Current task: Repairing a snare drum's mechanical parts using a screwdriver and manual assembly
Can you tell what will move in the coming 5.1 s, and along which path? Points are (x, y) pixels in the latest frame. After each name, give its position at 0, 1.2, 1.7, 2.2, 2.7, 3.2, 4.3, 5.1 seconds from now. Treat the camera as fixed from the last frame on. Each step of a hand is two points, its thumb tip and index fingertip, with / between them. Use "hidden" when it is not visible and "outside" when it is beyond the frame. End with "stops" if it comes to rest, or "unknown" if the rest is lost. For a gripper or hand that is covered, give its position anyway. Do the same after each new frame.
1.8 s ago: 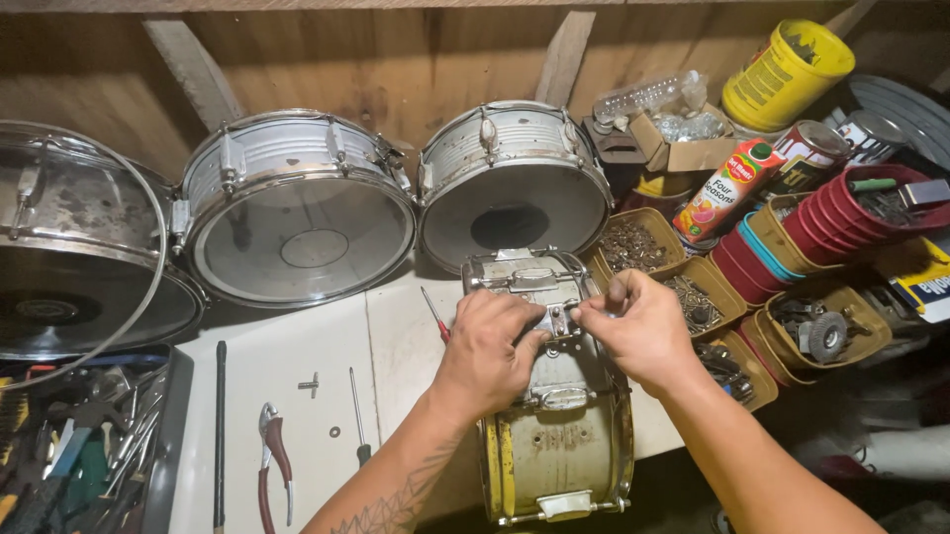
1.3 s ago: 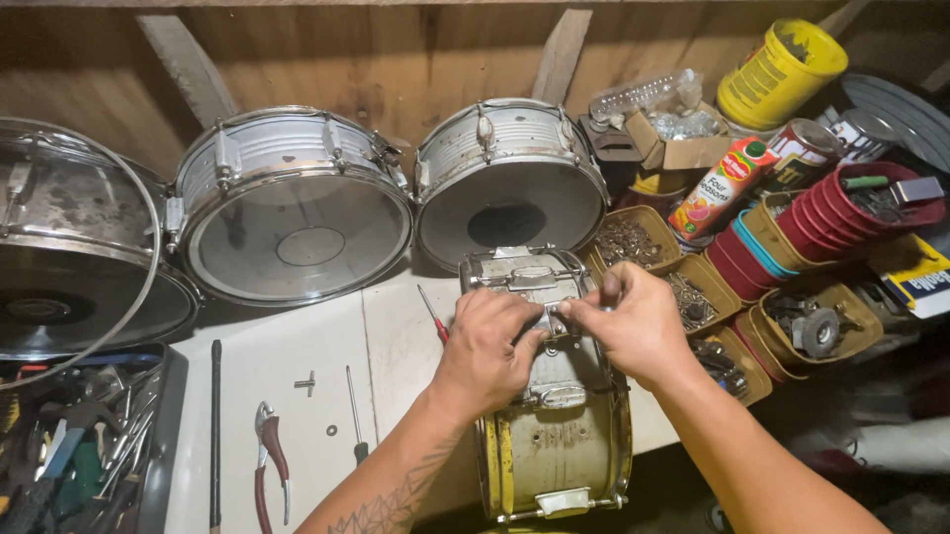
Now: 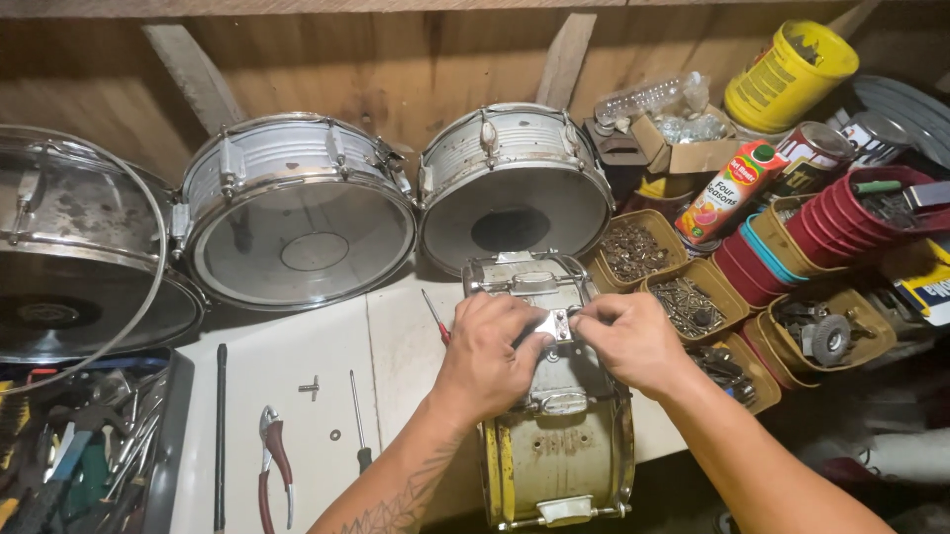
left hand: (549, 335)/(545, 321) (549, 343)/(545, 325) (551, 343)/(545, 327) (553, 345)/(546, 329) (548, 348)/(541, 330) (549, 351)/(545, 334) (549, 357)/(538, 351) (539, 349)/(535, 333)

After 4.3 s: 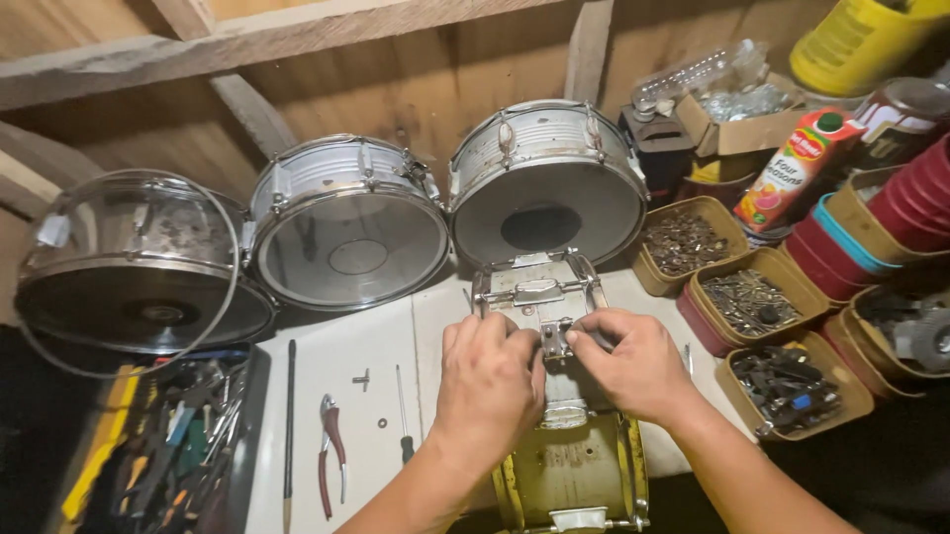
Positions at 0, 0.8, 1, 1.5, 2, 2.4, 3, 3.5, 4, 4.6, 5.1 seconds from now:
left hand: (539, 354)/(530, 348) (532, 346)/(530, 330) (542, 342)/(532, 331) (538, 343)/(529, 339) (538, 337)/(530, 328) (526, 332)/(529, 331) (543, 344)/(536, 317) (540, 342)/(538, 328) (545, 346)/(535, 334) (550, 344)/(554, 326) (549, 345)/(552, 331)
right hand: (574, 334)/(573, 343) (572, 339)/(568, 338) (574, 334)/(568, 344) (574, 333)/(573, 354) (573, 329)/(574, 354) (573, 330)/(583, 357) (574, 331)/(571, 334) (576, 330)/(576, 323) (580, 329)/(579, 326) (595, 332)/(602, 348) (588, 334)/(591, 340)

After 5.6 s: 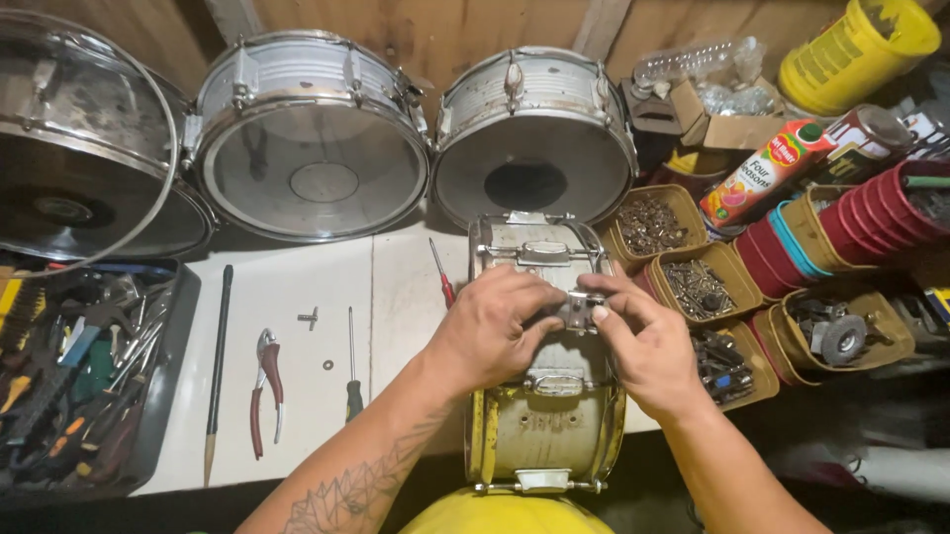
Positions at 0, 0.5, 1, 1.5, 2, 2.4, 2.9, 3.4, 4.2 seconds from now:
left hand: (568, 317)/(564, 304) (564, 314)/(564, 301) (555, 309)/(556, 293) stops
right hand: (596, 310)/(594, 324) (612, 310)/(611, 329) (616, 314)/(613, 321) (608, 300)/(612, 313) stops

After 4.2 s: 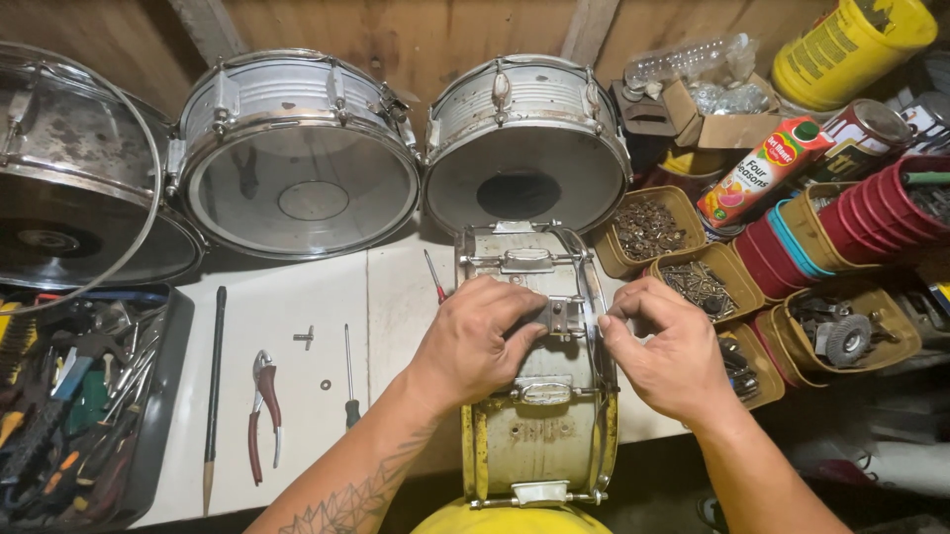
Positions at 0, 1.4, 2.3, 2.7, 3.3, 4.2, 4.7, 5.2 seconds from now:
right hand: (607, 315)/(611, 330) (606, 319)/(611, 334) (591, 317)/(592, 329) (589, 315)/(588, 330) (585, 318)/(580, 324) stops

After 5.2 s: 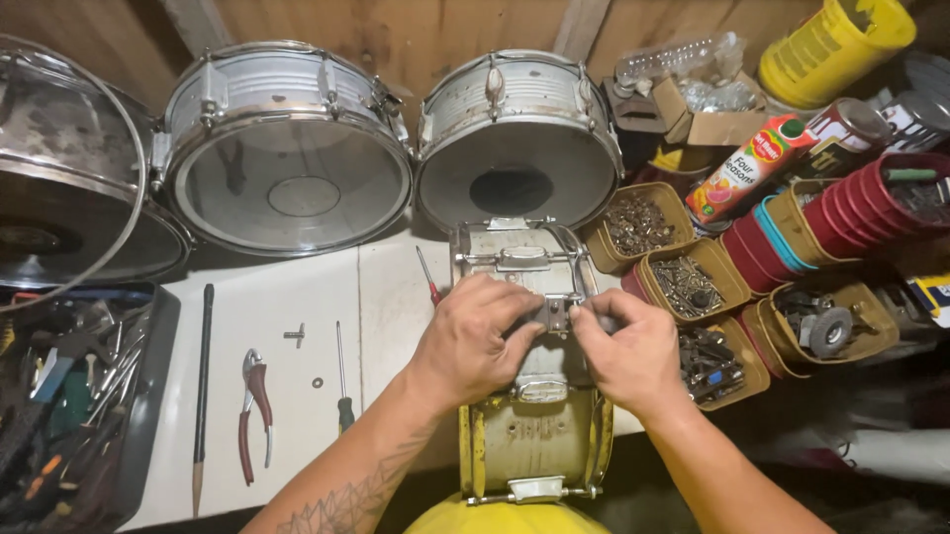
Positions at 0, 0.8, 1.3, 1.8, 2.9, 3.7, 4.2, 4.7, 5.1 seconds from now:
chrome snare strainer mechanism: (558, 313) (561, 319) (564, 320) (564, 320) (558, 310) (549, 300) (550, 294) stops
left hand: (543, 327)/(540, 311) (543, 330)/(545, 312) (544, 328)/(547, 310) (547, 328)/(547, 312) (557, 333)/(550, 317) (545, 303)/(545, 285) (549, 310)/(563, 268) (536, 321)/(587, 268) (521, 323)/(578, 265)
right hand: (576, 314)/(576, 321) (577, 317)/(576, 327) (582, 319)/(578, 328) (583, 322)/(582, 329) (600, 321)/(584, 319) (604, 308)/(591, 311) (603, 300)/(591, 303) (606, 296)/(595, 295) (611, 293)/(595, 297)

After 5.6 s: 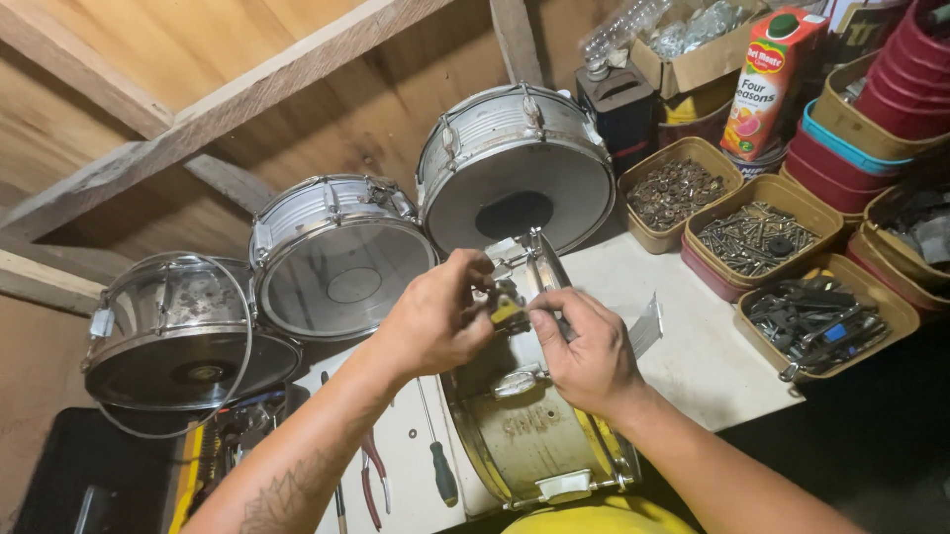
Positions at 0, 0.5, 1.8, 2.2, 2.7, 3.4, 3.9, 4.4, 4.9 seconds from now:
green-handled screwdriver: (433, 441) (433, 441) (414, 443) (392, 373) (401, 355) (393, 352) (412, 357) (416, 356) (402, 354)
left hand: (489, 322)/(491, 275) (476, 327)/(484, 281) (425, 462)/(415, 453) (370, 398)/(365, 385) (367, 372)/(375, 368) (367, 366)/(364, 363) (386, 382)/(374, 366) (383, 380)/(369, 369) (373, 382)/(372, 372)
right hand: (538, 310)/(532, 311) (509, 311)/(528, 281) (519, 320)/(519, 275) (521, 332)/(526, 296) (518, 336)/(526, 304) (519, 340)/(524, 306) (518, 339)/(526, 313) (518, 338)/(526, 313) (517, 333)/(522, 295)

